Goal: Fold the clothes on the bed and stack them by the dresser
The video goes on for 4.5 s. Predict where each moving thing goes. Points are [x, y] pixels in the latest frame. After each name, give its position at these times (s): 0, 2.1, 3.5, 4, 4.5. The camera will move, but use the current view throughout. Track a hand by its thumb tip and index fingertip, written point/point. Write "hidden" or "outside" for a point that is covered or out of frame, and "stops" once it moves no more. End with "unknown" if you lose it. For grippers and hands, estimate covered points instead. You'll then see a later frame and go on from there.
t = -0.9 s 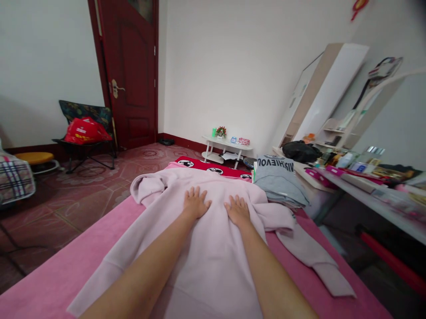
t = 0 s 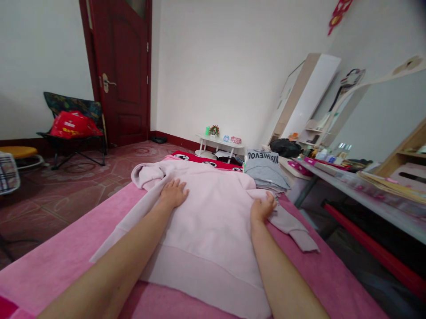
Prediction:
pale pink sweatshirt: [208, 223] [203, 223] [203, 211] [199, 207] [213, 199]
left hand: [189, 190]/[186, 184] [137, 206]/[132, 209] [151, 206]/[153, 191] [143, 229]/[145, 222] [179, 218]/[184, 211]

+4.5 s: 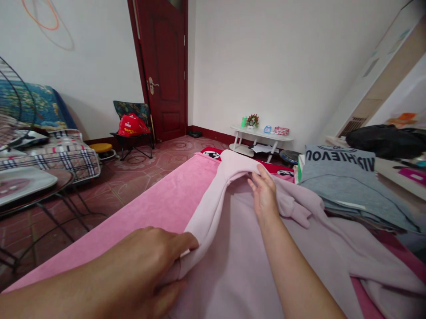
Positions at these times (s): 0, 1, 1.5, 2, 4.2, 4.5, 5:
pale pink sweatshirt: [246, 239] [248, 235] [262, 231] [257, 228] [249, 223] stops
left hand: [180, 280]/[193, 262] [241, 188]/[236, 177] [241, 187]/[235, 176] [242, 188]/[237, 178] [226, 176]/[224, 171] [224, 172]/[228, 170] [224, 162]/[221, 158]
right hand: [254, 173]/[258, 164] [261, 185]/[265, 181] [270, 189]/[276, 188] [275, 182]/[275, 180] [246, 168]/[247, 171] [247, 171]/[247, 175] [248, 172]/[247, 175]

